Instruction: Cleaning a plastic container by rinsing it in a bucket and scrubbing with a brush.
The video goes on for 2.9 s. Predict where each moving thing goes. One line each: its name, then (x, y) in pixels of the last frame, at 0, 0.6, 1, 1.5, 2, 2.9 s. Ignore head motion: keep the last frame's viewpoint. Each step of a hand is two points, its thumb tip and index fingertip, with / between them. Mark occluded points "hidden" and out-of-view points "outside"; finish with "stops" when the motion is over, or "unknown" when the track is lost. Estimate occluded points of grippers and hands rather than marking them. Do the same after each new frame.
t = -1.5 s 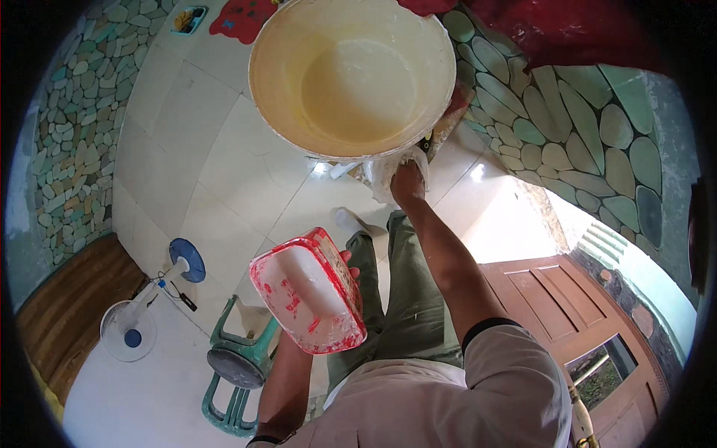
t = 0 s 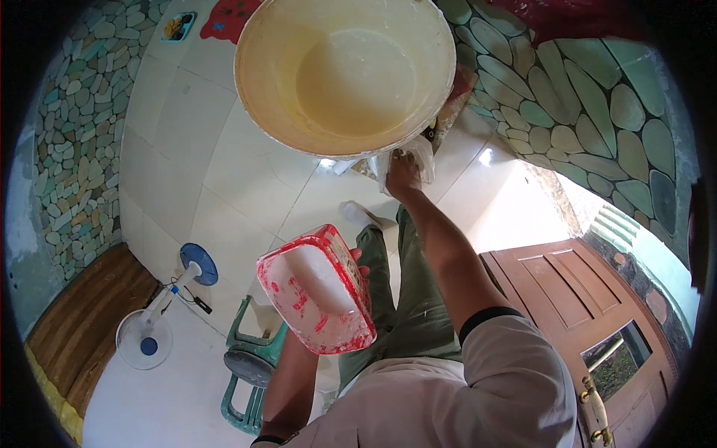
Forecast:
red plastic container with white residue: (315, 290) (314, 290) (317, 287) (322, 285) (333, 274) (384, 202)
small crumpled white rag: hidden hidden hidden hidden (389, 166) (423, 178)
left hand: (294, 266)/(340, 245) (294, 265)/(337, 247) (294, 264)/(337, 242) (298, 261)/(341, 238) (313, 249)/(353, 226) (351, 191)/(379, 177)
right hand: (390, 170)/(395, 153) (387, 176)/(391, 163) (388, 173)/(391, 168) (389, 175)/(390, 172) (389, 171)/(399, 160) (416, 174)/(415, 168)

